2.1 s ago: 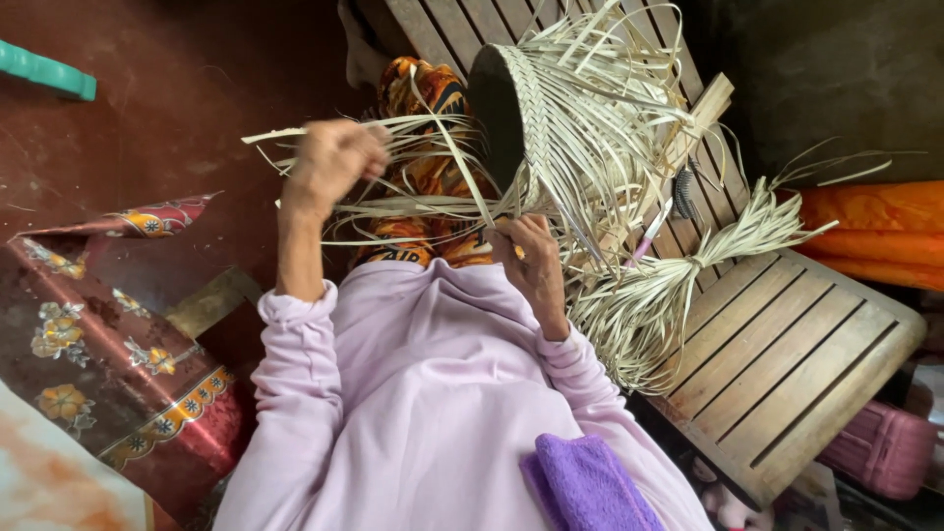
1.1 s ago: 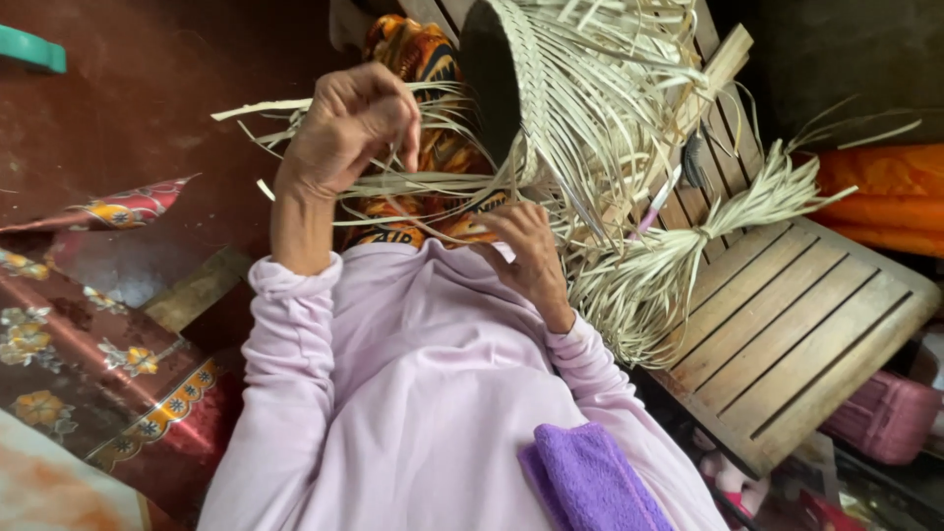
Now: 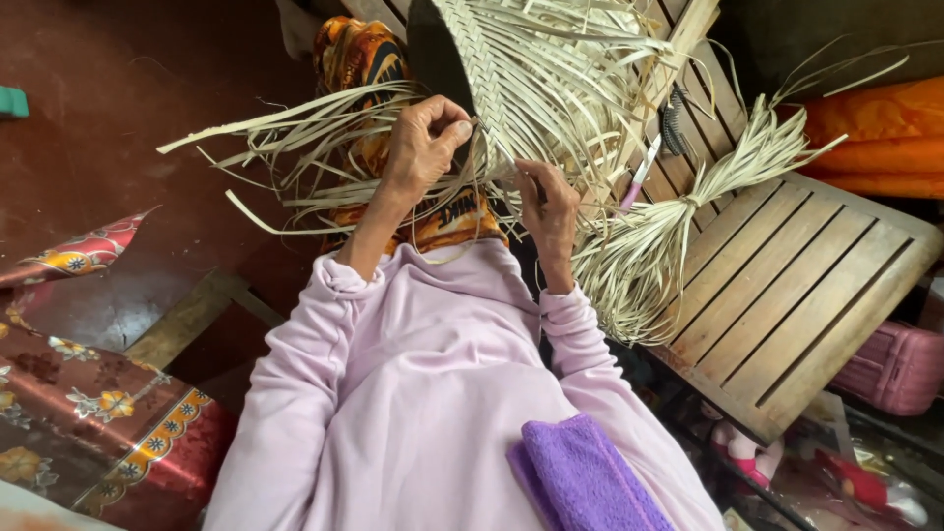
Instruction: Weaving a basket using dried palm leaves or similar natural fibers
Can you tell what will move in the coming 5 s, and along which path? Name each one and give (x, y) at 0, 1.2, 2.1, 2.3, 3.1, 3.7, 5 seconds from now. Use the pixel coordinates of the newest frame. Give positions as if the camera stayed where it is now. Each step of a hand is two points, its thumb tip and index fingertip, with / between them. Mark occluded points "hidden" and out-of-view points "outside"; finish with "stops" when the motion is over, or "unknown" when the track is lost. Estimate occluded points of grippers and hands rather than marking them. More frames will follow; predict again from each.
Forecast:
left hand: (466, 121)/(471, 120) (475, 126)/(478, 124) (477, 129)/(482, 127) (478, 125)/(482, 127) (485, 129)/(485, 125) (485, 135)/(485, 126) (508, 130)/(478, 135)
right hand: (521, 172)/(516, 161) (521, 178)/(517, 168) (521, 183)/(516, 175) (523, 183)/(517, 174) (522, 184)/(519, 176) (518, 184)/(515, 176) (519, 186)/(511, 182)

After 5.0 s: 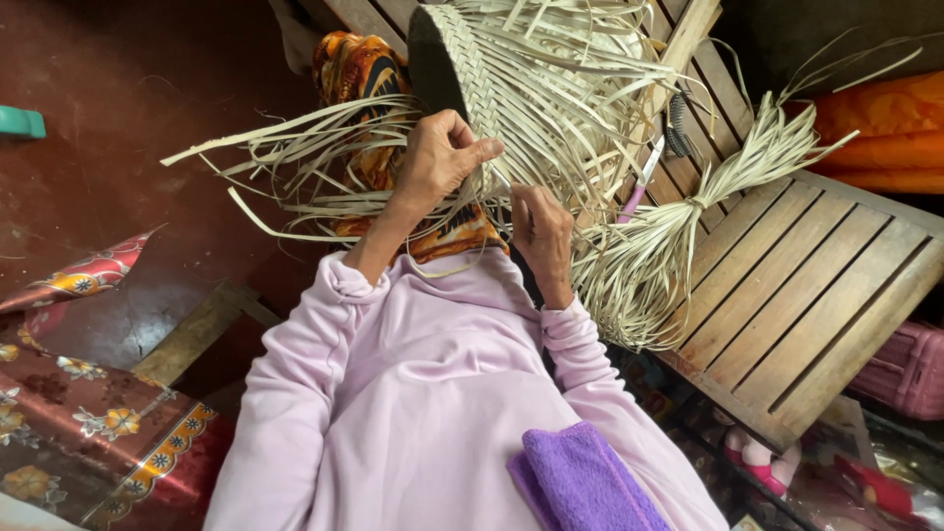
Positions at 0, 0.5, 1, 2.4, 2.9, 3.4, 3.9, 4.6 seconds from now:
thin palm leaf strip: (440, 274) (438, 269) (424, 261) (423, 251) (392, 198) (383, 167) (401, 165) (381, 142)
thin metal weaving tool: (499, 192) hidden hidden (585, 256) (601, 273) stops
left hand: (505, 140)/(475, 145) (494, 152)/(473, 138) (497, 170)/(482, 169) (491, 167)/(484, 167) (475, 143)/(476, 147) (407, 157)/(434, 136) (484, 169)/(488, 152) (498, 161)/(495, 178)
right hand: (517, 196)/(508, 192) (505, 176)/(505, 170) (507, 190)/(499, 179) (522, 202)/(497, 173) (544, 223)/(521, 191) (543, 212)/(520, 186) stops

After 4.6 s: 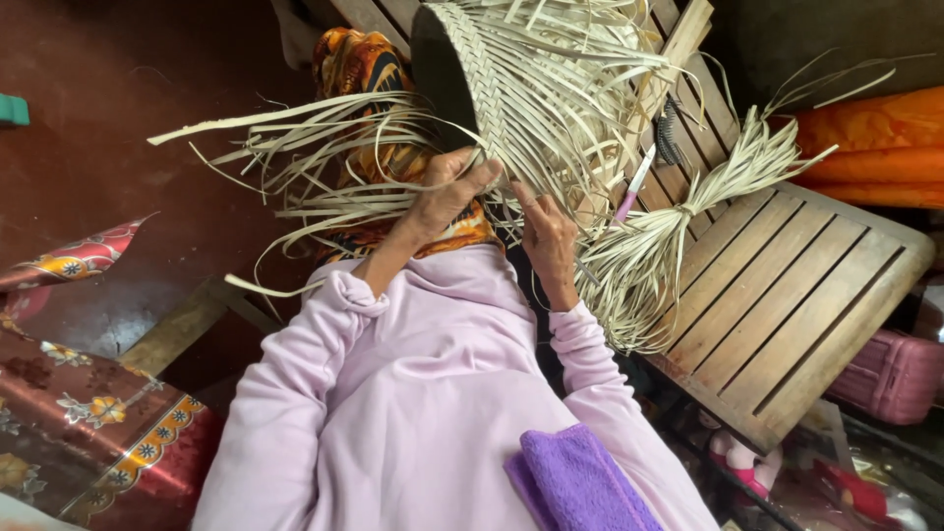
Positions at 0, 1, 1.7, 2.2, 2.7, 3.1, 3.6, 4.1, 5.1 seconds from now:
partly woven palm basket: (522, 89) (522, 83) (521, 82) (530, 83) (521, 100) (521, 105) stops
thin palm leaf strip: (381, 140) (521, 197) (563, 234) (571, 243) hidden hidden hidden (384, 267) hidden
thin metal weaving tool: (587, 276) hidden hidden hidden hidden hidden hidden hidden (532, 261)
left hand: (497, 162)/(493, 178) (489, 147)/(487, 156) (486, 145)/(484, 153) (490, 147)/(487, 157) (488, 153)/(483, 170) (491, 163)/(473, 145) (501, 163)/(504, 166) (357, 99)/(376, 115) (452, 155)/(454, 148)
right hand: (533, 212)/(515, 184) (586, 286)/(567, 260) (616, 318)/(607, 295) (620, 321)/(620, 300) (514, 214)/(521, 202) (505, 184)/(505, 188) (510, 186)/(507, 192) (509, 206)/(506, 206) (573, 187)/(567, 193)

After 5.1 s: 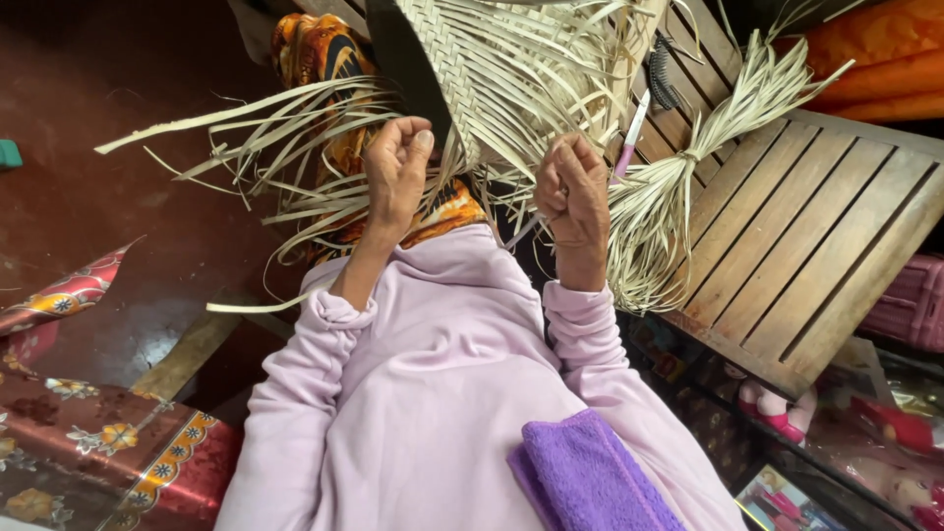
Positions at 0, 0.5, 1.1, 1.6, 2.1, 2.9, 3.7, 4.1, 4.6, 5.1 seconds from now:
partly woven palm basket: (493, 68) (488, 68) (487, 62) (488, 61) (482, 60) (483, 67) (480, 83) (472, 96) (483, 83) (483, 83)
thin metal weaving tool: (525, 232) (533, 235) (504, 164) (509, 163) (501, 162) (483, 156) hidden hidden (471, 171) (474, 173)
left hand: (425, 131)/(427, 124) (452, 121)/(455, 128) (453, 110)/(457, 125) (463, 112)/(460, 130) (455, 115)/(453, 134) (448, 139)/(456, 128) (404, 212)/(398, 194) (165, 330)/(183, 312) (444, 138)/(443, 131) (439, 141)/(442, 138)
right hand: (558, 146)/(553, 154) (589, 173)/(584, 186) (524, 183)/(514, 170) (522, 170)/(517, 168) (511, 161)/(506, 165) (495, 156)/(492, 156) (487, 160)/(483, 162) (483, 168)/(488, 171) stops

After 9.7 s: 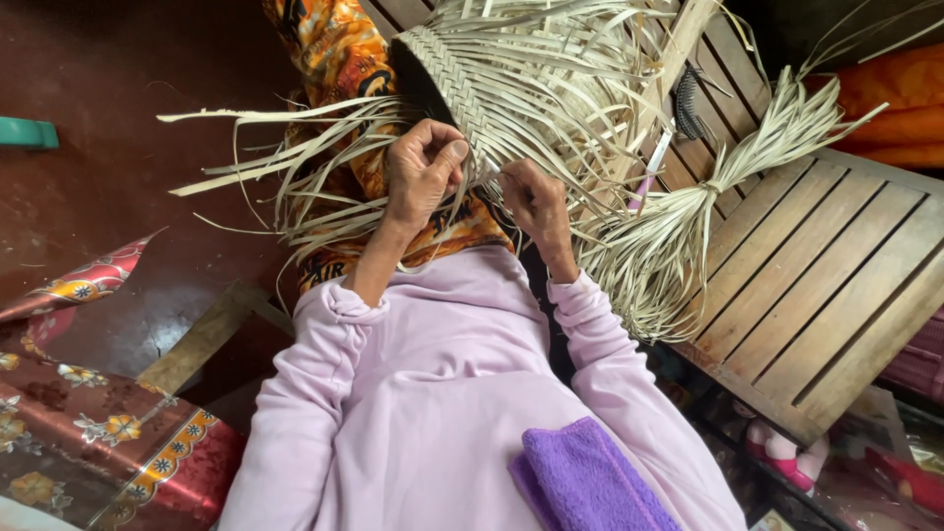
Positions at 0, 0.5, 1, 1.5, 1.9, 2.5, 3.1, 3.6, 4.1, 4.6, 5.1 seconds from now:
partly woven palm basket: (499, 91) (497, 91) (497, 91) (498, 91) (498, 92) (493, 96) (500, 90) (501, 80) (497, 77) stops
thin palm leaf strip: (413, 268) (416, 268) (411, 270) (399, 254) (381, 240) (373, 241) (370, 220) (383, 221) (363, 212) (360, 210) (378, 195)
thin metal weaving tool: (491, 176) (491, 175) (520, 197) (550, 219) (573, 236) (582, 237) hidden hidden hidden hidden hidden
left hand: (468, 140)/(464, 140) (468, 137)/(464, 137) (485, 135)/(462, 142) (484, 153)/(473, 156) (474, 153)/(466, 155) (477, 163)/(462, 169) (456, 136)/(463, 163) (494, 155)/(486, 158) (472, 179)/(480, 147) (488, 152)/(477, 164) (479, 138)/(478, 155)
right hand: (502, 177)/(498, 176) (500, 174)/(493, 174) (498, 180)/(496, 178) (498, 176)/(492, 171) (502, 176)/(489, 156) (519, 189)/(492, 161) (516, 189)/(502, 162) (500, 169)/(485, 147) (496, 164)/(487, 146) (491, 161)/(479, 143) (510, 175)/(480, 148)

